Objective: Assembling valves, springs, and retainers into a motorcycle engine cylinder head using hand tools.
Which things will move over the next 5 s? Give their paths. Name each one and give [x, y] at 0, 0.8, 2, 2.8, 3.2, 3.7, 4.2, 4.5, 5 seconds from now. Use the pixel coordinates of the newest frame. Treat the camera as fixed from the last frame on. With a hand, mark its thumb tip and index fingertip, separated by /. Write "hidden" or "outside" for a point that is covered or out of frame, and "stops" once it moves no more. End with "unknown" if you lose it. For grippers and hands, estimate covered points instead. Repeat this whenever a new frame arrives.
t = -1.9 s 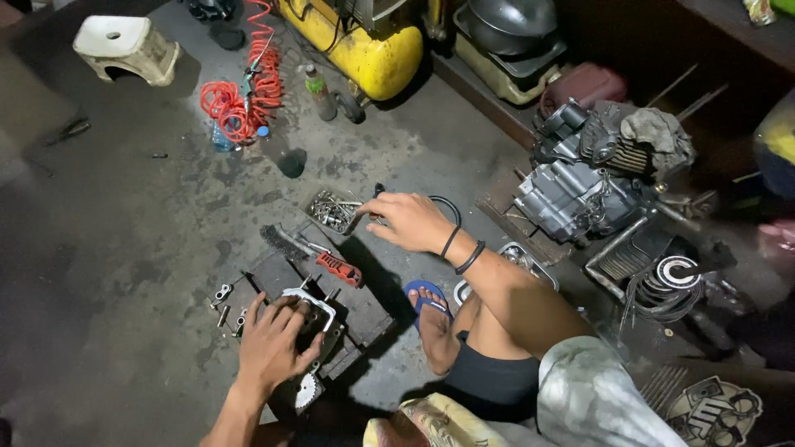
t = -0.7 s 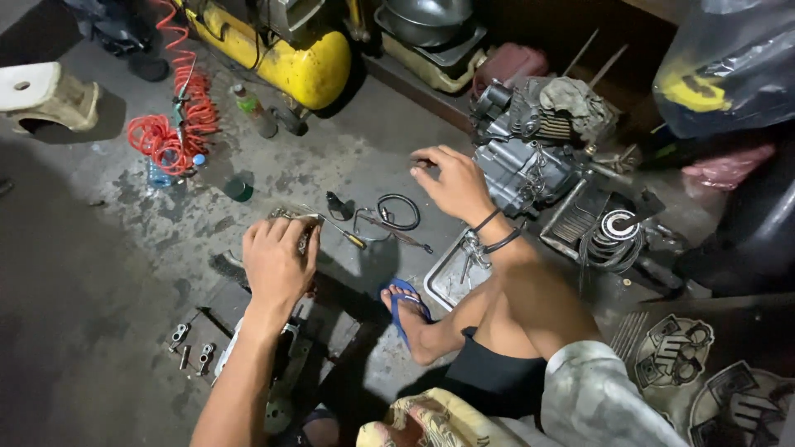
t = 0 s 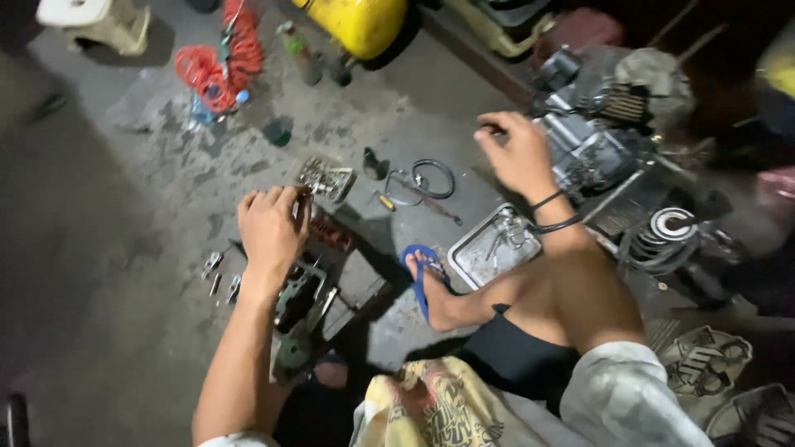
left hand: [307, 202]/[299, 202] [414, 140]/[409, 137] [265, 299]/[257, 286] [303, 314]/[293, 275] [305, 311]/[296, 270] stops
right hand: [481, 134]/[479, 120] [475, 116]/[474, 102] [336, 210]/[335, 208] [302, 263]/[311, 260] [304, 263]/[313, 261] [303, 262]/[313, 260] [303, 262]/[311, 259] stops

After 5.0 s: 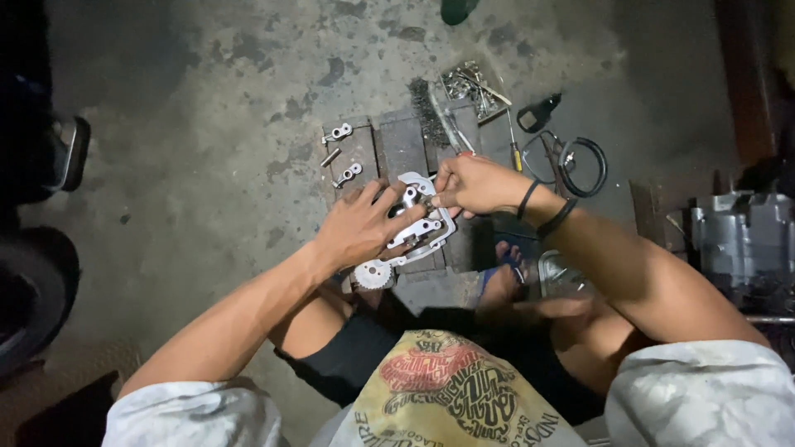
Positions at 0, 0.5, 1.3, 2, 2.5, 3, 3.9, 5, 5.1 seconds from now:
left hand: [407, 245]/[428, 203] [410, 243]/[429, 200] [410, 247]/[430, 201] [397, 255]/[412, 206] [370, 211]/[358, 184] [366, 204]/[357, 186] [361, 207]/[354, 208] [343, 205]/[337, 189] [345, 205]/[338, 189]
right hand: [434, 201]/[439, 193] [435, 199]/[442, 189] [433, 200]/[439, 186] [441, 194]/[441, 177] [437, 210]/[431, 198] [447, 212]/[441, 209] [468, 180]/[461, 166] [500, 156]/[496, 146] [497, 159]/[494, 147]

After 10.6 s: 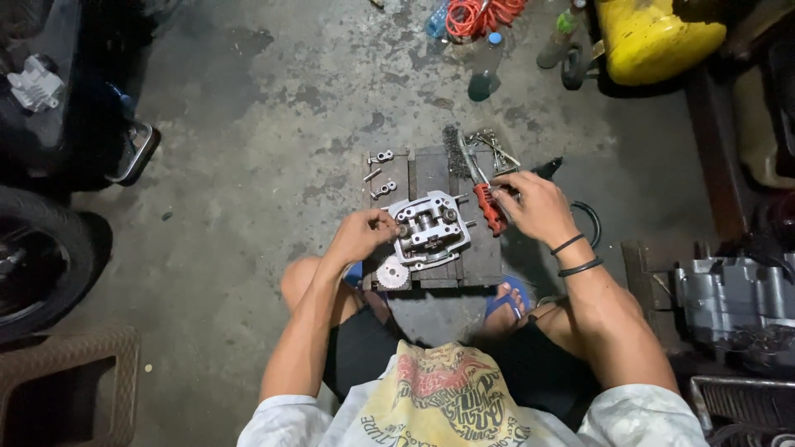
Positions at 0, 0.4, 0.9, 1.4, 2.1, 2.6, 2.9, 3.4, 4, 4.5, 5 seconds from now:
right hand: [498, 195]/[495, 182] [490, 194]/[489, 184] [478, 193]/[476, 182] [481, 191]/[480, 180] [475, 188]/[472, 177] [473, 187]/[471, 177] [468, 185]/[467, 175] [468, 186]/[466, 175] [467, 186]/[464, 175] [447, 198]/[451, 183] [439, 214]/[443, 192]

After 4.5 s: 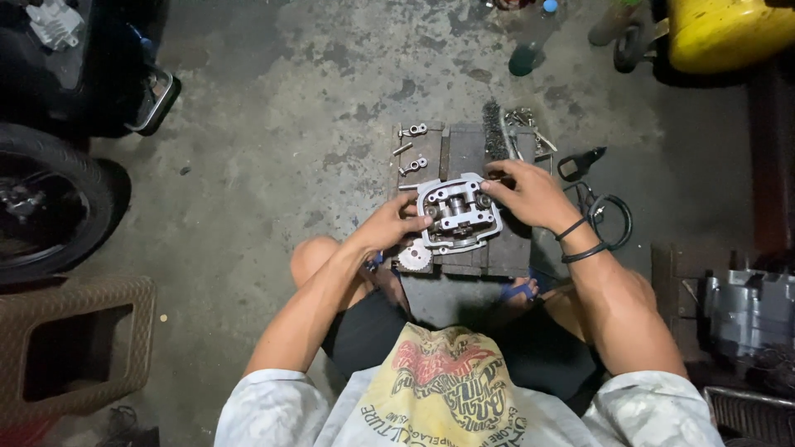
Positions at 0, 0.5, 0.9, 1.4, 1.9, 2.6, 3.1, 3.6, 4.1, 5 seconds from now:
silver motorcycle cylinder head: [458, 212] [459, 211] [459, 214] [474, 213] [471, 217] [466, 222] [464, 224] [468, 224] stops
left hand: [429, 221]/[417, 197] [430, 222]/[423, 198] [428, 217]/[423, 198] [444, 199]/[437, 189] [451, 195]/[435, 193] [450, 236]/[441, 187] [445, 242]/[438, 191] [450, 241]/[440, 188] [454, 238]/[443, 187] [465, 236]/[455, 189]
right hand: [483, 184]/[487, 168] [473, 201]/[478, 177] [468, 207]/[477, 175] [488, 208]/[493, 173] [484, 211]/[490, 178] [483, 219]/[489, 180] [478, 221]/[483, 182] [481, 222]/[485, 182] [484, 220]/[487, 181] [469, 229]/[478, 182]

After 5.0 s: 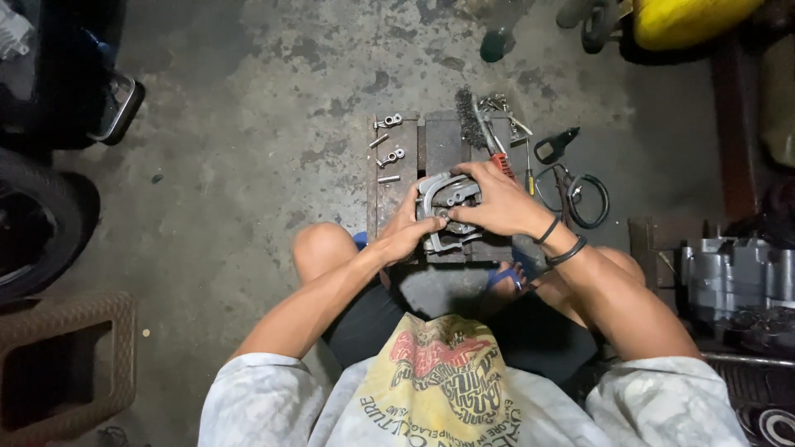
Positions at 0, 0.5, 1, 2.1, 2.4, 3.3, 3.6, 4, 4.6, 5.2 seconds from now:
silver motorcycle cylinder head: [452, 211] [453, 216] [453, 216] [450, 219] [451, 219] [482, 221] [480, 217] stops
left hand: [446, 225]/[433, 179] [449, 234]/[439, 183] [444, 234]/[438, 182] [454, 234]/[434, 186] [450, 233]/[431, 185] [483, 241]/[469, 180] [483, 241]/[459, 180] stops
right hand: [449, 218]/[456, 170] [445, 227]/[458, 179] [447, 228]/[464, 181] [444, 232]/[463, 187] [445, 233]/[460, 185] [494, 241]/[476, 180] [495, 237]/[481, 175] [493, 233]/[486, 176] [494, 237]/[485, 181] [489, 232]/[485, 178]

